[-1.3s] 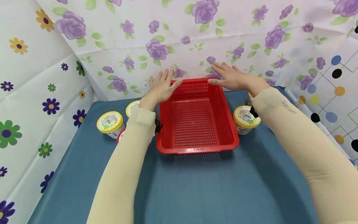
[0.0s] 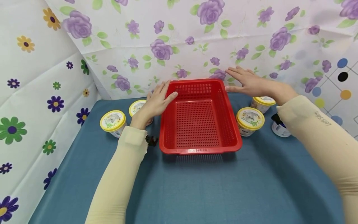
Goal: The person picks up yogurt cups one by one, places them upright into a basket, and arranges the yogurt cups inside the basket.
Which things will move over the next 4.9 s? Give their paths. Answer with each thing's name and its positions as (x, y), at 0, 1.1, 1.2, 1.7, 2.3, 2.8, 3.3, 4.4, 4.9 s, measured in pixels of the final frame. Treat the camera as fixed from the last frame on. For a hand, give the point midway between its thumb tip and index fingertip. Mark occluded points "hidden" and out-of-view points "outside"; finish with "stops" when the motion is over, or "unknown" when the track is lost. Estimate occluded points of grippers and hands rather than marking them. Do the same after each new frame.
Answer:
left hand: (171, 87) (164, 99) (164, 100) (162, 103) (163, 108) (163, 110) (163, 112) (166, 116) (166, 116)
right hand: (222, 80) (230, 86) (231, 88) (236, 93) (239, 96) (239, 98) (239, 99) (240, 106) (239, 111)

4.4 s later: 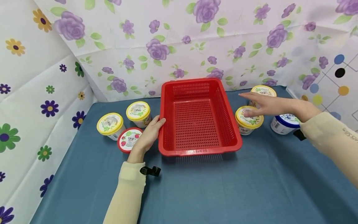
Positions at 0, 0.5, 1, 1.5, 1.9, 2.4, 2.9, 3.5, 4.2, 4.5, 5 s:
right hand: (238, 105) (238, 110) (239, 116) (237, 119) (237, 119) (237, 120) (237, 119) (237, 119) (237, 120) (237, 120) (237, 116)

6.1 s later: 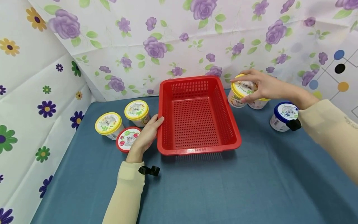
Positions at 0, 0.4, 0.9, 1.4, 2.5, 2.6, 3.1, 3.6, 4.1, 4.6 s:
yogurt cup with yellow lid: (242, 91) (226, 86) (211, 84) (198, 84) (184, 93) (184, 96) (183, 100) (181, 101) (179, 100) (178, 99)
right hand: (233, 92) (217, 87) (203, 84) (189, 83) (175, 91) (175, 93) (173, 99) (171, 99) (168, 98) (167, 97)

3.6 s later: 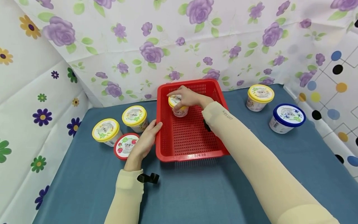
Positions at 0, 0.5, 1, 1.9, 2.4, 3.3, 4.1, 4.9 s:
right hand: (169, 103) (166, 102) (165, 101) (167, 100) (171, 94) (195, 86) (216, 82) (239, 88)

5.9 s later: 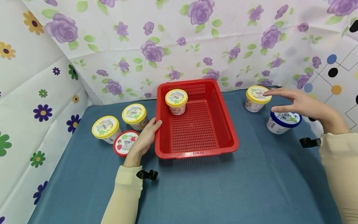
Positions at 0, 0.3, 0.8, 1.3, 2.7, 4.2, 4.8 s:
yogurt cup with blue lid: (283, 119) (283, 119) (283, 119) (283, 119) (279, 120) (284, 114) (276, 112)
right hand: (264, 102) (273, 103) (279, 113) (282, 116) (281, 117) (281, 112) (275, 112)

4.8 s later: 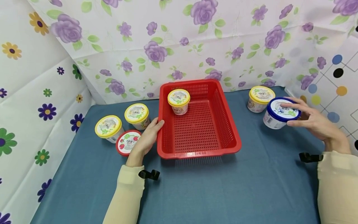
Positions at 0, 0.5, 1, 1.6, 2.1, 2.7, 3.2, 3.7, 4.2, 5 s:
yogurt cup with blue lid: (281, 113) (270, 114) (262, 107) (245, 94) (223, 87) (205, 85) (199, 86) (197, 85) (200, 88) (200, 95)
right hand: (278, 112) (268, 114) (260, 108) (245, 95) (222, 87) (203, 84) (197, 84) (195, 84) (198, 87) (197, 94)

